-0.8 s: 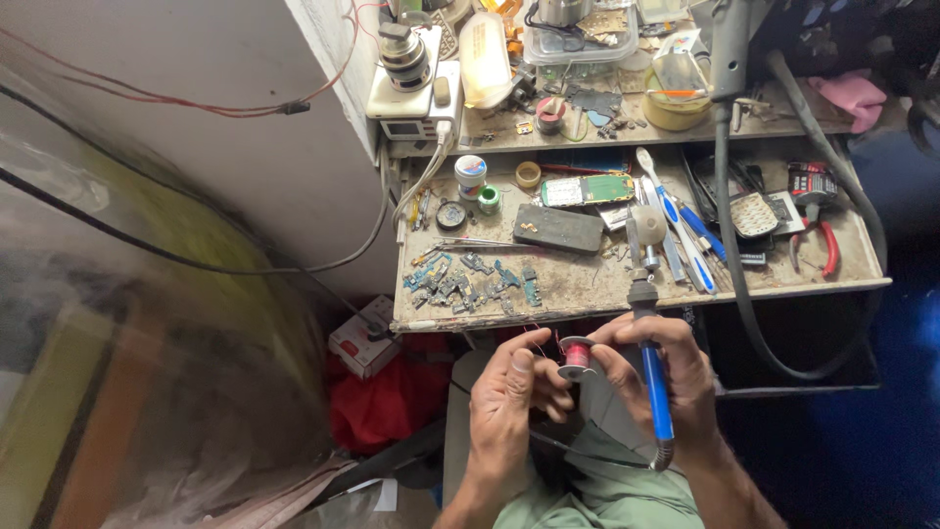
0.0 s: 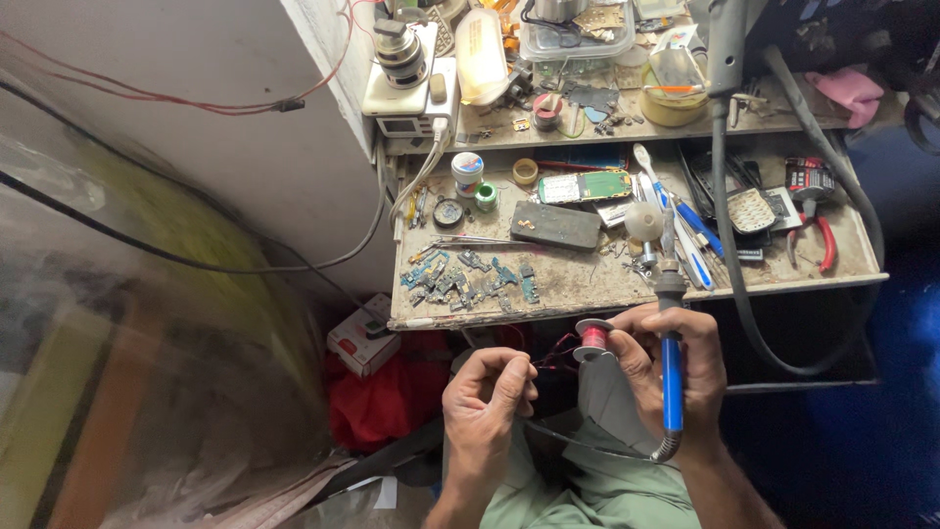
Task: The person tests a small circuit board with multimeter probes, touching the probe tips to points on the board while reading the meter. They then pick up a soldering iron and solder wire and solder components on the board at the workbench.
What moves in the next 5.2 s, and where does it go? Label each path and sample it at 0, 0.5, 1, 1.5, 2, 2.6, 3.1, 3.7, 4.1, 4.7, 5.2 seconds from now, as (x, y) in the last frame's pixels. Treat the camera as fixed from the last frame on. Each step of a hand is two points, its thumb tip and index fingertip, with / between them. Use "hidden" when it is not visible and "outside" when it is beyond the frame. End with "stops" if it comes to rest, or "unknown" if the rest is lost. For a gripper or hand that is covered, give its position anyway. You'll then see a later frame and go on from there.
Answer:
blue-handled soldering iron: (671, 341) (682, 335) (709, 325) (776, 315) (895, 302) (772, 336) (703, 347) (667, 381) (719, 363) (640, 396) (745, 340)
small spool of red wire: (593, 339) (604, 333) (626, 322) (694, 305) (803, 271) (665, 311) (585, 348) (518, 320) (483, 332) (501, 334) (562, 440)
left hand: (520, 364)/(525, 363) (523, 383)/(528, 384) (535, 395)/(538, 397) (523, 397)/(528, 399) (498, 395)/(496, 392) (568, 380)/(537, 337) (569, 368)/(581, 324) (492, 342)/(510, 305) (462, 354)/(474, 311) (474, 352)/(495, 321) (544, 438)/(562, 410)
right hand: (616, 343)/(650, 318) (624, 334)/(664, 313) (645, 321)/(692, 303) (701, 315)/(767, 301) (809, 282)/(877, 271) (695, 312)/(757, 318) (646, 375)/(679, 326) (612, 384)/(643, 367) (659, 360)/(696, 344) (598, 404)/(617, 381) (678, 338)/(715, 321)

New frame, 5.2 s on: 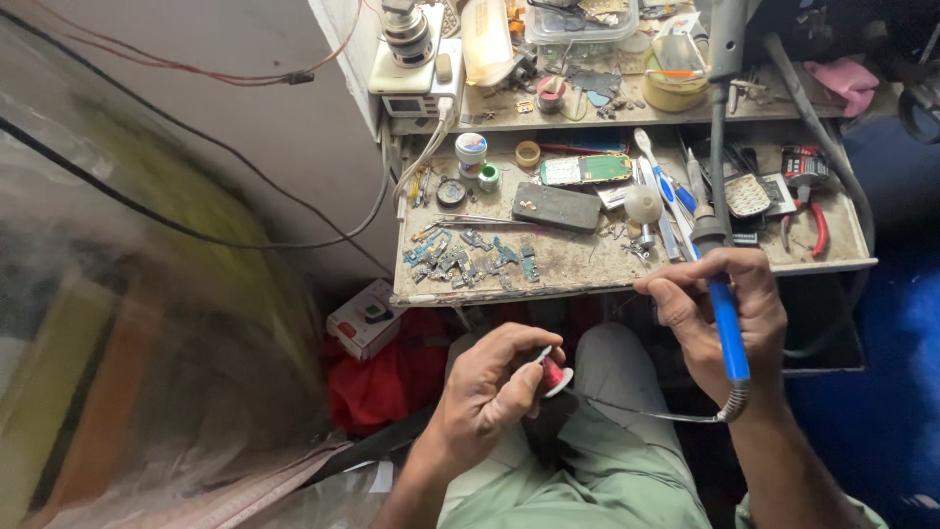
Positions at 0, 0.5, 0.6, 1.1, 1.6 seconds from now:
blue-handled soldering iron: (718, 284) (722, 375) (665, 409) (714, 306) (635, 401)
small spool of red wire: (551, 373) (544, 311) (528, 303) (584, 408) (553, 348)
left hand: (534, 370)/(552, 348) (546, 340)/(524, 302) (527, 331)/(508, 289) (568, 422)/(573, 380) (545, 370)/(541, 328)
right hand: (659, 284)/(692, 267) (660, 377)/(704, 362) (616, 412)/(650, 394) (652, 308)/(687, 294) (591, 408)/(615, 389)

